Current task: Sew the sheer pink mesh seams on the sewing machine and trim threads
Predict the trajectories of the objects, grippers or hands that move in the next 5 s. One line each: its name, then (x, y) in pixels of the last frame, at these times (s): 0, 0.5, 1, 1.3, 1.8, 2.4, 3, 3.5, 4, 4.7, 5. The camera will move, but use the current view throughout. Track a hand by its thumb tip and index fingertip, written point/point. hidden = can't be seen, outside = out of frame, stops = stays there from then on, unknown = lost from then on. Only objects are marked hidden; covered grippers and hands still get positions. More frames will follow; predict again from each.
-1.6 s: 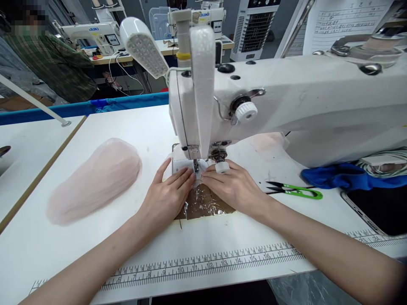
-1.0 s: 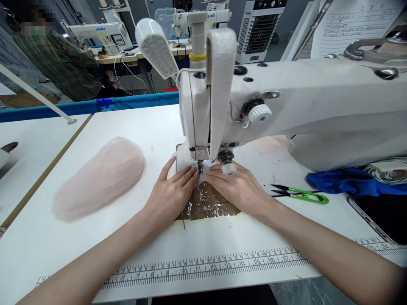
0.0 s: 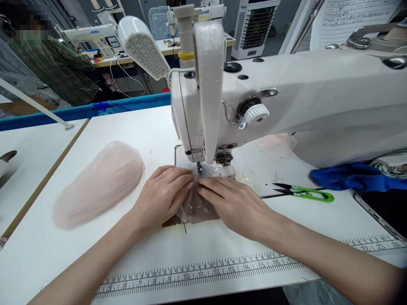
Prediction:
sheer pink mesh piece: (194, 191) (206, 192) (207, 190) (208, 190) (206, 190) (203, 187) (204, 188) (203, 187) (203, 185) (200, 178) (201, 178)
left hand: (188, 186)/(196, 181) (204, 198)/(206, 181) (207, 201)/(206, 181) (208, 200)/(206, 180) (206, 196)/(205, 176) (197, 200)/(205, 189) (197, 202)/(204, 190) (194, 196)/(202, 184) (197, 201)/(203, 190) (197, 192)/(201, 179) (199, 204)/(201, 188)
right hand: (217, 192)/(202, 191) (213, 184)/(210, 181) (210, 184)/(208, 173) (211, 184)/(207, 171) (212, 182)/(210, 174) (215, 198)/(208, 188) (219, 196)/(210, 200) (216, 195)/(209, 196) (215, 199)/(209, 201) (215, 188)/(205, 187) (213, 195)/(206, 191)

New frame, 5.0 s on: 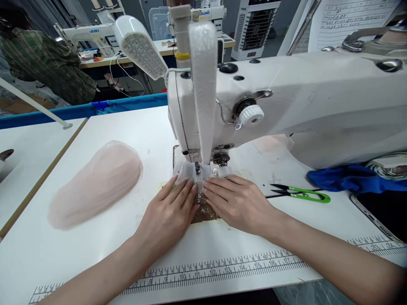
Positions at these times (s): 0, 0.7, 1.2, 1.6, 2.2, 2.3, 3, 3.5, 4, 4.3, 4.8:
sheer pink mesh piece: (199, 178) (198, 173) (195, 168) (189, 183) (199, 218) (197, 217) (192, 210) (196, 221) stops
left hand: (197, 204)/(199, 188) (197, 193)/(196, 174) (195, 186)/(193, 166) (204, 216)/(214, 204) (190, 192)/(186, 198) (187, 189)/(183, 195) (178, 197)/(191, 192) (202, 206)/(193, 202) (194, 196)/(202, 195) (190, 197)/(199, 196) (198, 200)/(198, 205)
right hand: (211, 195)/(203, 191) (204, 187)/(204, 178) (205, 188)/(201, 175) (214, 181)/(207, 176) (207, 212)/(215, 207) (212, 208)/(219, 212) (212, 201)/(211, 195) (204, 206)/(206, 204) (206, 201)/(203, 196) (206, 202)/(200, 197) (207, 204)/(203, 204)

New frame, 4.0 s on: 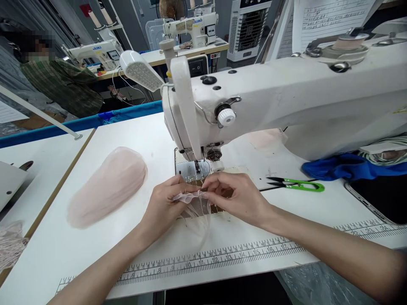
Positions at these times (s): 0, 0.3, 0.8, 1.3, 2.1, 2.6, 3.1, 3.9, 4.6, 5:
sheer pink mesh piece: (196, 212) (196, 212) (197, 213) (198, 214) (195, 222) (193, 205) (193, 208) (194, 207) (194, 206) (195, 199)
left hand: (194, 191)/(201, 190) (191, 192)/(199, 191) (198, 194)/(197, 199) (197, 196)/(197, 201) (202, 200)/(192, 208) (192, 202)/(205, 191) (201, 197)/(205, 182) (206, 194)/(203, 176) (206, 192)/(203, 174) (198, 193)/(198, 181)
right hand: (204, 194)/(201, 190) (204, 195)/(199, 191) (205, 197)/(202, 197) (206, 198)/(204, 200) (206, 196)/(206, 201) (208, 182)/(207, 186) (209, 187)/(204, 182) (207, 184)/(203, 174) (207, 182)/(204, 173) (212, 184)/(198, 178)

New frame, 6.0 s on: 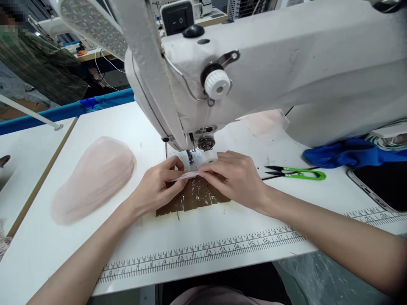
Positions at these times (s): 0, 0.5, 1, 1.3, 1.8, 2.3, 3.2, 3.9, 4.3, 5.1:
sheer pink mesh piece: (189, 174) (193, 177) (193, 174) (191, 168) (189, 167) (190, 166) (189, 165) (188, 161) (184, 177) (193, 169)
left hand: (185, 177)/(191, 184) (191, 194)/(199, 181) (187, 188)/(198, 175) (186, 179)/(195, 167) (186, 187)/(195, 174) (185, 183)/(193, 172) (182, 176)/(191, 166) (191, 182)/(188, 161) (174, 175)/(177, 169) (176, 181)/(194, 170)
right hand: (205, 168)/(202, 174) (209, 179)/(205, 186) (210, 174)/(203, 183) (206, 167)/(202, 174) (209, 171)/(194, 171) (209, 172)/(195, 172) (208, 169)/(194, 166) (208, 168)/(195, 163) (200, 179)/(191, 171) (204, 170)/(204, 169)

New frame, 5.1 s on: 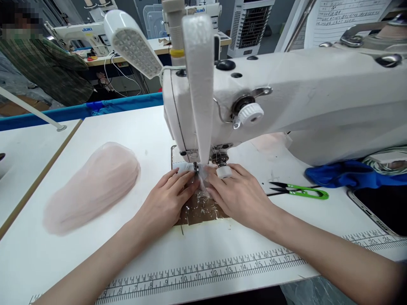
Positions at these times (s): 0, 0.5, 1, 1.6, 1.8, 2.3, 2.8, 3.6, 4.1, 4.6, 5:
sheer pink mesh piece: (200, 181) (200, 182) (200, 180) (199, 178) (200, 177) (199, 176) (198, 176) (197, 174) (193, 169) (191, 168) (222, 218)
left hand: (182, 192)/(200, 182) (178, 193)/(199, 181) (180, 193)/(199, 181) (182, 193)/(197, 178) (185, 195)/(198, 180) (185, 194)/(196, 180) (185, 191)/(196, 176) (195, 195)/(195, 176) (196, 189)/(191, 166) (195, 186)/(188, 164) (196, 207)/(205, 203)
right hand: (211, 184)/(210, 182) (205, 190)/(206, 179) (206, 188)/(205, 178) (210, 188)/(202, 189) (211, 190)/(203, 192) (211, 191)/(203, 193) (211, 187)/(202, 189) (204, 194)/(201, 185) (203, 187)/(201, 177) (207, 183)/(205, 175) (209, 204)/(204, 198)

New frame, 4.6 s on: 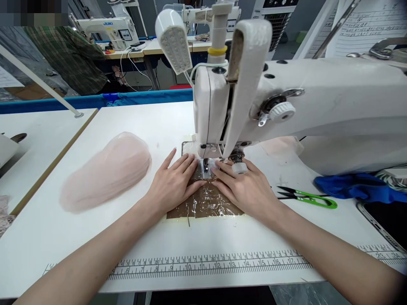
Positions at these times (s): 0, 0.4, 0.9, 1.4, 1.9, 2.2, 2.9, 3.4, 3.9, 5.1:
sheer pink mesh piece: (202, 164) (232, 212) (208, 246) (136, 290) (93, 240) (66, 207) (112, 173) (117, 166) stops
sheer pink mesh piece: hidden hidden hidden hidden hidden hidden hidden hidden (291, 148) (256, 226)
left hand: (205, 181)/(199, 160) (207, 200)/(216, 197) outside (134, 259)/(159, 226) (76, 203)/(77, 211) (37, 154)/(69, 162) (102, 151)/(112, 146) (129, 186)/(137, 175) (270, 215)/(269, 209) (240, 245)/(230, 252)
right hand: (216, 179)/(214, 172) (221, 198)/(215, 192) (200, 217)/(197, 217) (148, 240)/(134, 223) (118, 220)/(110, 195) (113, 198)/(101, 180) (146, 170)/(150, 144) (283, 177)/(259, 171) (303, 149)/(289, 147) (267, 186)/(259, 191)

